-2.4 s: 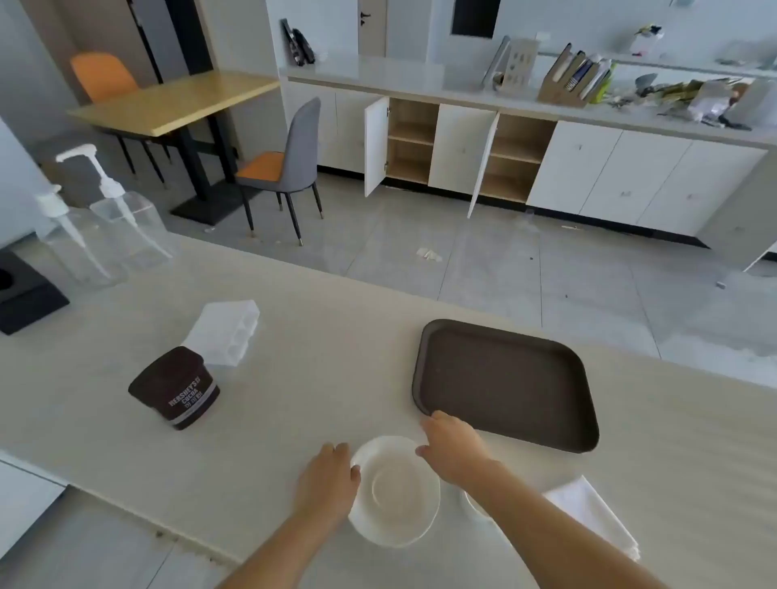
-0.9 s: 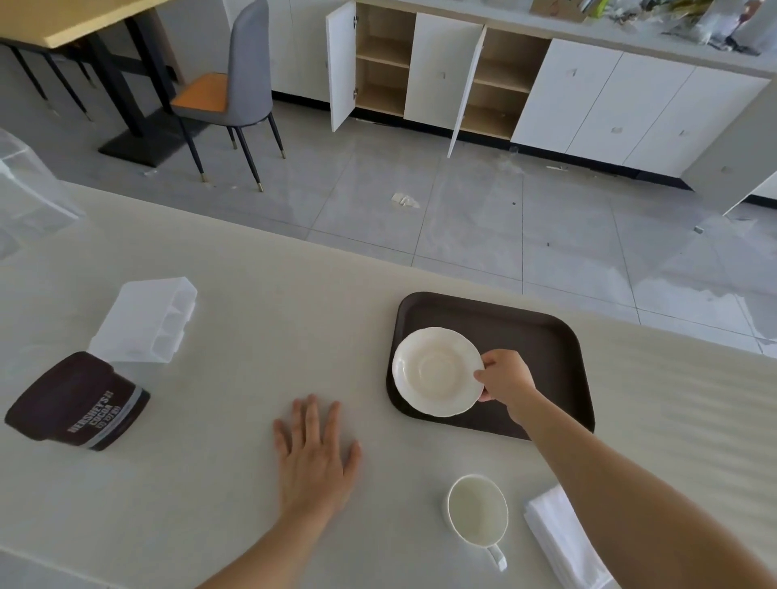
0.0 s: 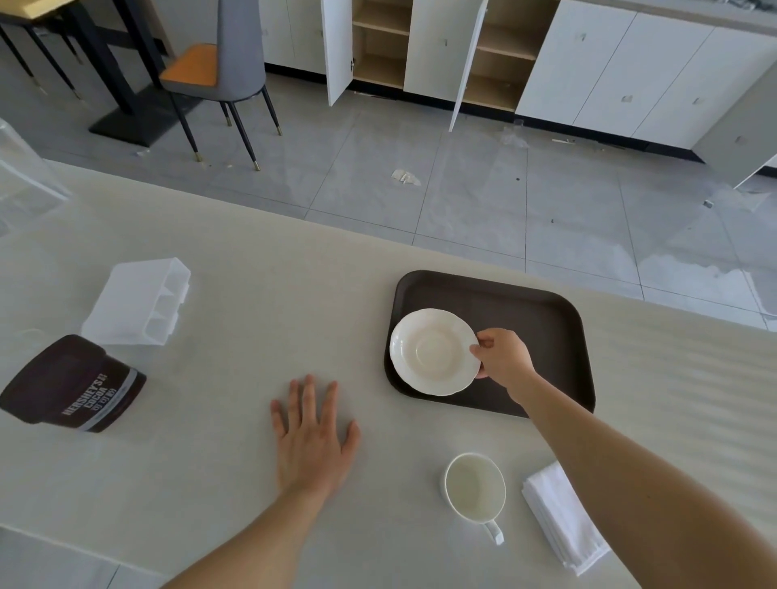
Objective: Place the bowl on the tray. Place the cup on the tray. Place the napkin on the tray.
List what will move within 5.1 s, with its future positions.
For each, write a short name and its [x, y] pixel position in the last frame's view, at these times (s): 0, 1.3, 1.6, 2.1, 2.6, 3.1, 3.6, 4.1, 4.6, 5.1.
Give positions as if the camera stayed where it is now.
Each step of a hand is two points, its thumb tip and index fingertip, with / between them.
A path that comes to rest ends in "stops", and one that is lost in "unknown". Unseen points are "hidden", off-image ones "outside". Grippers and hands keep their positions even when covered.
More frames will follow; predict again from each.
white cup with handle: [475, 489] [497, 424] [509, 365] stops
folded white napkin: [571, 515] [571, 515] [571, 515] [571, 515] [571, 515] [571, 515] [577, 514] [626, 431] [607, 357] [571, 361]
right hand: [479, 348]/[475, 343] [532, 448]/[527, 451] [548, 377]/[539, 379] [546, 364]/[538, 366] [543, 368]/[542, 359] [583, 459]/[595, 441] [564, 497]/[595, 494] [642, 419]/[654, 424] [616, 369]/[648, 356] [602, 374]/[604, 377]

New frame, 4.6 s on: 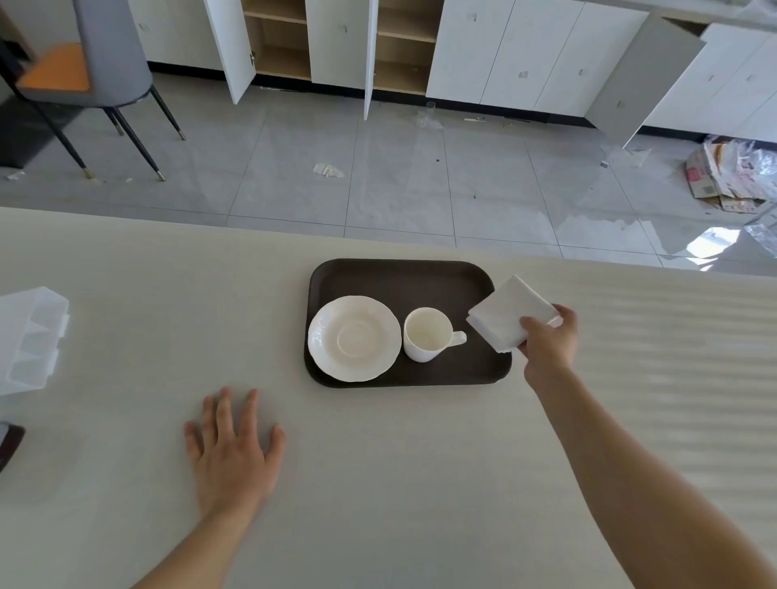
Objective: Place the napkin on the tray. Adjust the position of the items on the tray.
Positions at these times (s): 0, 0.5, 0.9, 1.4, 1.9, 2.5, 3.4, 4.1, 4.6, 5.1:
shallow white bowl: [354, 339] [354, 339] [354, 339] [354, 339] [354, 339] [354, 339] [361, 322] [352, 293] stops
folded white napkin: [512, 313] [485, 323] [483, 329] [485, 333] [488, 336] [473, 318] stops
left hand: [273, 432]/[248, 399] [273, 431]/[248, 398] [272, 431]/[248, 399] [273, 431]/[247, 399] [274, 410]/[249, 390] [280, 399]/[256, 375] stops
right hand: [522, 324]/[547, 306] [513, 330]/[516, 333] [507, 345]/[512, 348] [506, 347]/[522, 347] [500, 340]/[498, 335] [386, 290]/[387, 283] [389, 288]/[382, 289] [394, 281]/[389, 277] [388, 284]/[392, 280] [430, 341]/[434, 303]

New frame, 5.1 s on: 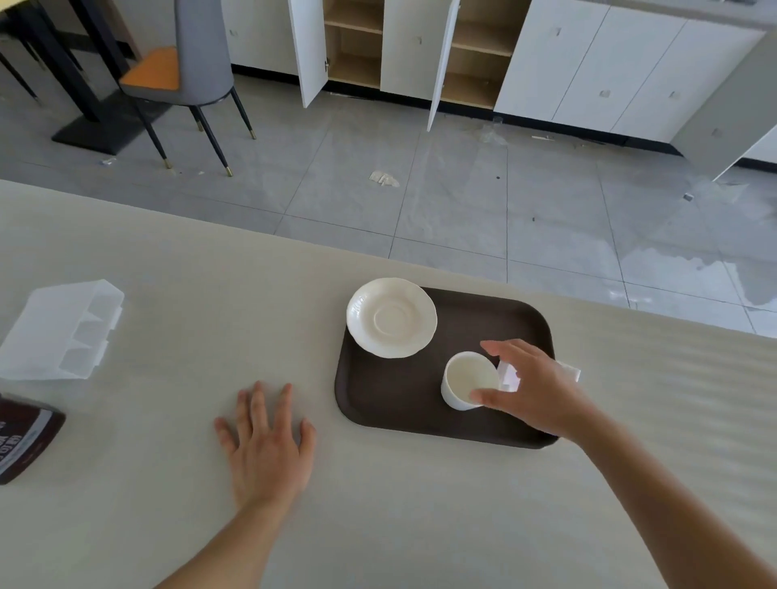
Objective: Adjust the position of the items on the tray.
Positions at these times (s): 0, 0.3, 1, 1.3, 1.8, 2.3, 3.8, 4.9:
white cup with handle: [470, 380] [470, 380] [476, 326] [475, 324] [475, 324] [467, 317] stops
folded white napkin: [540, 380] [540, 380] [540, 380] [540, 380] [540, 380] [540, 380] [555, 385] [577, 386]
left hand: [301, 425]/[283, 393] [301, 423]/[282, 393] [301, 425]/[283, 394] [302, 425]/[283, 394] [301, 425]/[283, 394] [302, 425]/[283, 394] [304, 426]/[283, 392] [510, 415]/[507, 391]
right hand: [472, 395]/[480, 348] [474, 411]/[481, 341] [458, 340]/[494, 311] [455, 338]/[497, 312] [482, 345]/[481, 355] [468, 339]/[469, 347] [502, 362]/[507, 360] [571, 386]/[562, 390]

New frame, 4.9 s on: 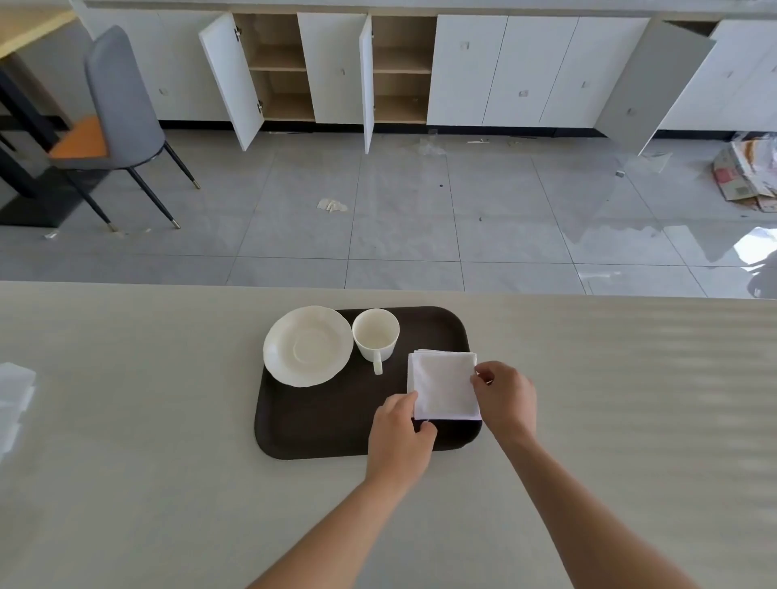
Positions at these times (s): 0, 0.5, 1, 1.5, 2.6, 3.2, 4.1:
folded white napkin: [443, 385] [433, 386] [433, 385] [433, 365] [428, 344] stops
left hand: [424, 421]/[422, 398] [417, 426]/[417, 402] [386, 436]/[404, 432] [394, 418]/[407, 416] [405, 395]/[410, 380] [413, 389]/[412, 378] [443, 357]/[425, 321]
right hand: [483, 381]/[476, 386] [470, 406]/[471, 397] [464, 418]/[461, 404] [466, 391]/[465, 391] [461, 368]/[460, 371] [457, 366]/[459, 371] [445, 351]/[446, 322]

